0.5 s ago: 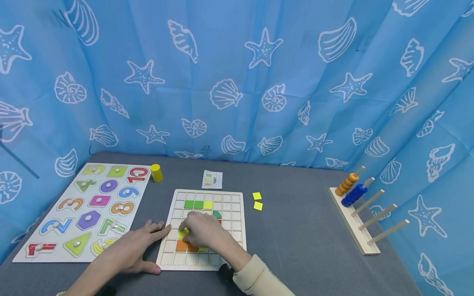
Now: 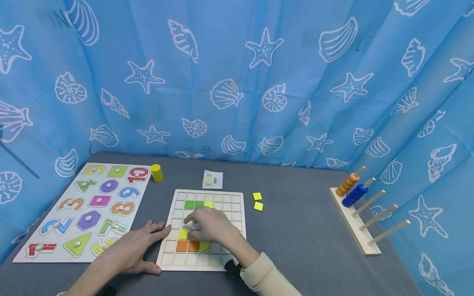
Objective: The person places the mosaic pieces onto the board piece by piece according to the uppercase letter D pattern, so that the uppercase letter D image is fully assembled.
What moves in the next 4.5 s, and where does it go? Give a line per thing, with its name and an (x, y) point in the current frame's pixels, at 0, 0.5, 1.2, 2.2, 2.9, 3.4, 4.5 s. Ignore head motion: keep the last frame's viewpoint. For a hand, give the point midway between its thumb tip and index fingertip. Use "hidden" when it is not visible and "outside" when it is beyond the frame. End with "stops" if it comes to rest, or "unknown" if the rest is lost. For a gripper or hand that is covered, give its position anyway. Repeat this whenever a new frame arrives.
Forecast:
yellow square mosaic tile: (258, 206) (258, 206) (258, 206) (256, 209) (253, 212) (237, 208) (191, 222)
right hand: (191, 230) (223, 212) (257, 209) (258, 212) (254, 213) (239, 209) (193, 223)

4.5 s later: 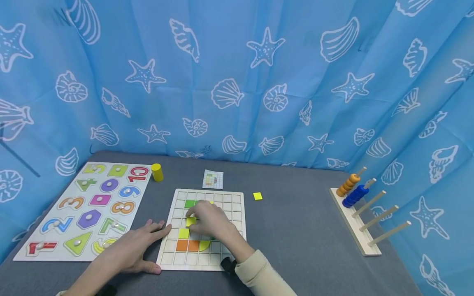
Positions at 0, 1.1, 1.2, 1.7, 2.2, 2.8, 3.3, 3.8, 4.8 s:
yellow square mosaic tile: (258, 196) (258, 196) (258, 196) (258, 196) (258, 196) (258, 196) (258, 196) (256, 198) (247, 197)
right hand: (194, 223) (190, 225) (190, 224) (211, 206) (242, 193) (259, 197) (258, 198) (257, 198) (247, 198)

